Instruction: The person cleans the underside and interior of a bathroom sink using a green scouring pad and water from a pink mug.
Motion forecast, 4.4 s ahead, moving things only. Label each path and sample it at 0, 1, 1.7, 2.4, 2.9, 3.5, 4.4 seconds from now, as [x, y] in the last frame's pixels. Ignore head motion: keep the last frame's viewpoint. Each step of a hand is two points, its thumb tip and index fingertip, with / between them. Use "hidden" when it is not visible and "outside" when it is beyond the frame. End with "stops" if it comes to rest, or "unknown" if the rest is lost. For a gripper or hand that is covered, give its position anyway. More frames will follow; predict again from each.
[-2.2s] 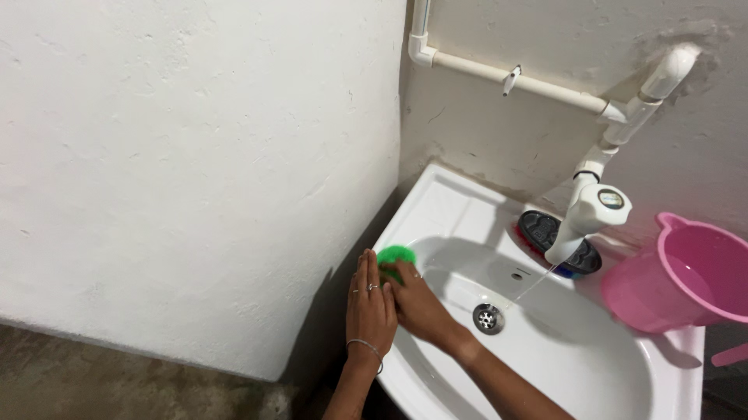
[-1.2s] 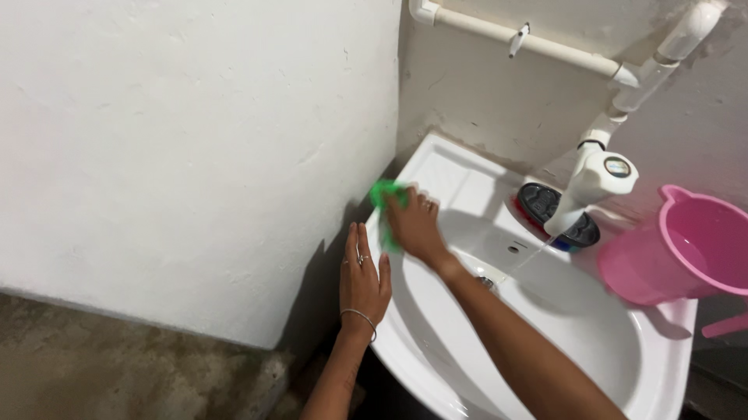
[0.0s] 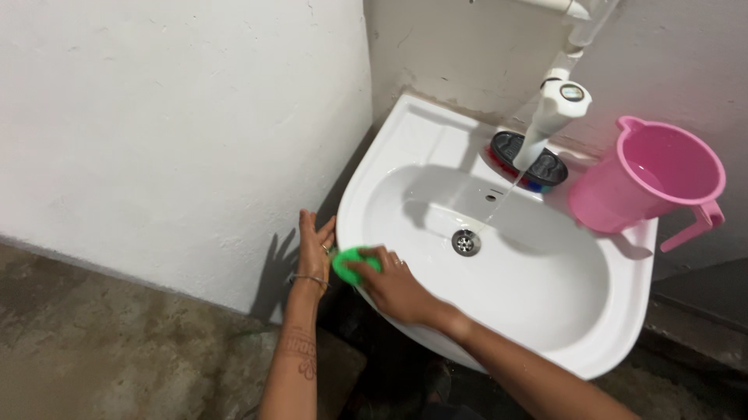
green scouring pad: [355, 267] [396, 304] [481, 334] [524, 339] [547, 335] [587, 308] [521, 280]
left hand: [302, 212]/[310, 213] [360, 229]/[338, 210] [364, 247]/[346, 210] [364, 251]/[346, 217] [363, 251]/[343, 217] [365, 252]/[345, 218] [358, 252]/[344, 226]
right hand: [363, 286]/[347, 265] [409, 319]/[390, 303] [481, 339]/[474, 336] [506, 370]/[511, 353] [534, 365]/[537, 343] [574, 332]/[580, 317] [511, 305]/[510, 278]

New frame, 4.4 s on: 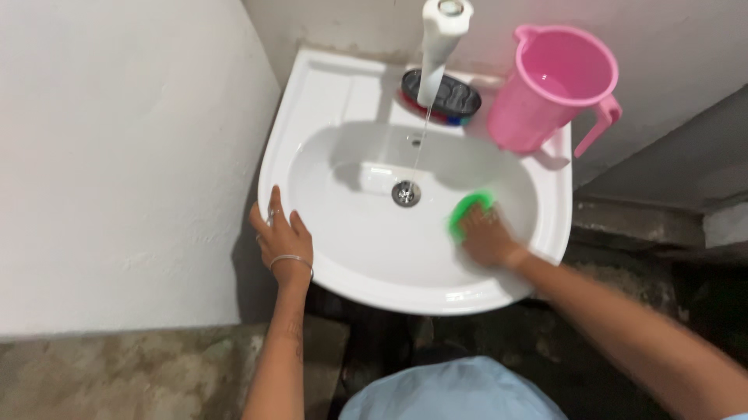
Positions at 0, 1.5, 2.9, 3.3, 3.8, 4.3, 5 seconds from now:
green scouring pad: [470, 217] [426, 255] [355, 152] [319, 177] [392, 217] [342, 196] [376, 196]
right hand: [463, 244]/[460, 218] [436, 267]/[419, 255] [357, 176]/[354, 145] [323, 193]/[328, 162] [369, 218]/[380, 211] [333, 210]/[339, 196] [377, 181]/[385, 182]

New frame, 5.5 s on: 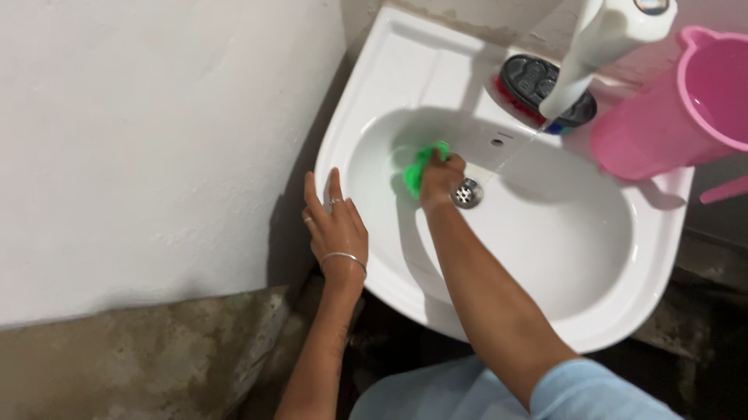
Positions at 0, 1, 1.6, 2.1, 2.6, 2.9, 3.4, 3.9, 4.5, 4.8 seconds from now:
green scouring pad: [424, 168] [417, 166] [428, 169] [423, 164] [423, 164] [420, 159] [420, 160] [449, 153] [402, 177] [412, 203]
right hand: [436, 148]/[436, 156] [429, 144]/[429, 152] [438, 149]/[438, 155] [439, 142]/[440, 152] [437, 138]/[442, 148] [432, 135]/[433, 147] [436, 138]/[437, 151] [435, 178]/[438, 145] [394, 201]/[390, 165] [407, 229]/[394, 194]

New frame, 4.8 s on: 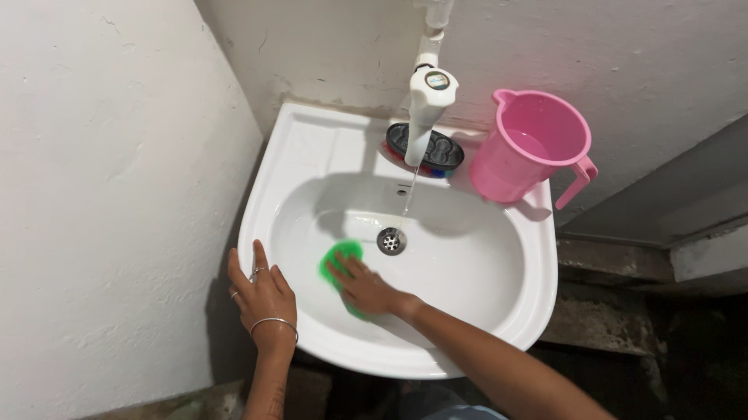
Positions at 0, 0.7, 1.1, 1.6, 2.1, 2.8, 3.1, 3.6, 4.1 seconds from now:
green scouring pad: [344, 268] [456, 248] [489, 249] [465, 246] [448, 254] [424, 241] [435, 257] [413, 247] [398, 236]
right hand: [342, 293]/[327, 263] [449, 288]/[448, 250] [494, 288]/[487, 255] [464, 275]/[462, 255] [455, 272]/[460, 257] [440, 259]/[429, 235] [452, 277]/[442, 253] [421, 261]/[418, 244] [412, 255]/[406, 236]

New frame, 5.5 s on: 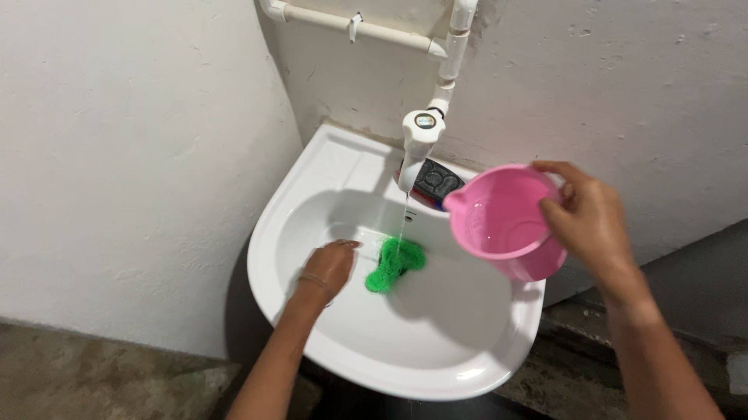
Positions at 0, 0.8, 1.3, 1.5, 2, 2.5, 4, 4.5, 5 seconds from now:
pink plastic mug: [510, 222] [421, 259] [466, 253] [505, 178] [504, 55] [456, 30] [471, 69] [454, 110] [461, 155]
left hand: [347, 254]/[356, 248] [345, 224]/[361, 243] [395, 205]/[384, 179] [423, 158]/[397, 110] [402, 115]/[420, 126] [418, 120]/[431, 136] [440, 153]/[424, 145] [409, 116]/[412, 127] [400, 128]/[406, 137]
right hand: [548, 203]/[541, 169] [458, 243]/[450, 208] [519, 235]/[502, 226] [580, 155]/[560, 134] [568, 30]/[540, 1] [522, 29]/[498, 15] [530, 70]/[517, 67] [545, 146]/[533, 140] [522, 212]/[528, 207]

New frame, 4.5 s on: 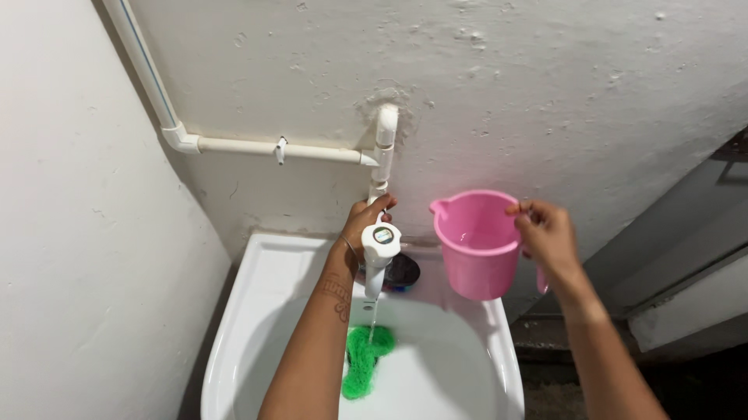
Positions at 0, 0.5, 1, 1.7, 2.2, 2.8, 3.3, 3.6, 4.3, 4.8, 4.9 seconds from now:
green scouring pad: [365, 358] [365, 358] [365, 358] [357, 318] [372, 350] [360, 355] stops
pink plastic mug: [479, 243] [477, 258] [478, 265] [433, 323] [405, 314] [396, 324] stops
left hand: [389, 196]/[392, 204] [381, 206]/[386, 212] [369, 248]/[386, 258] [381, 358]/[358, 323] [360, 324]/[357, 321] [379, 333]/[366, 310] [343, 311]/[347, 308] [342, 242]/[349, 238] [393, 155]/[386, 120] [358, 222]/[366, 208] [352, 243]/[361, 237]
right hand: [520, 218]/[508, 213] [504, 270]/[508, 265] [506, 268]/[502, 260] [453, 319]/[445, 294] [424, 316]/[423, 295] [382, 335]/[385, 340] [407, 311]/[420, 309] [422, 236]/[443, 236] [422, 135]/[414, 138] [375, 325]/[375, 333] [372, 333]/[373, 334]

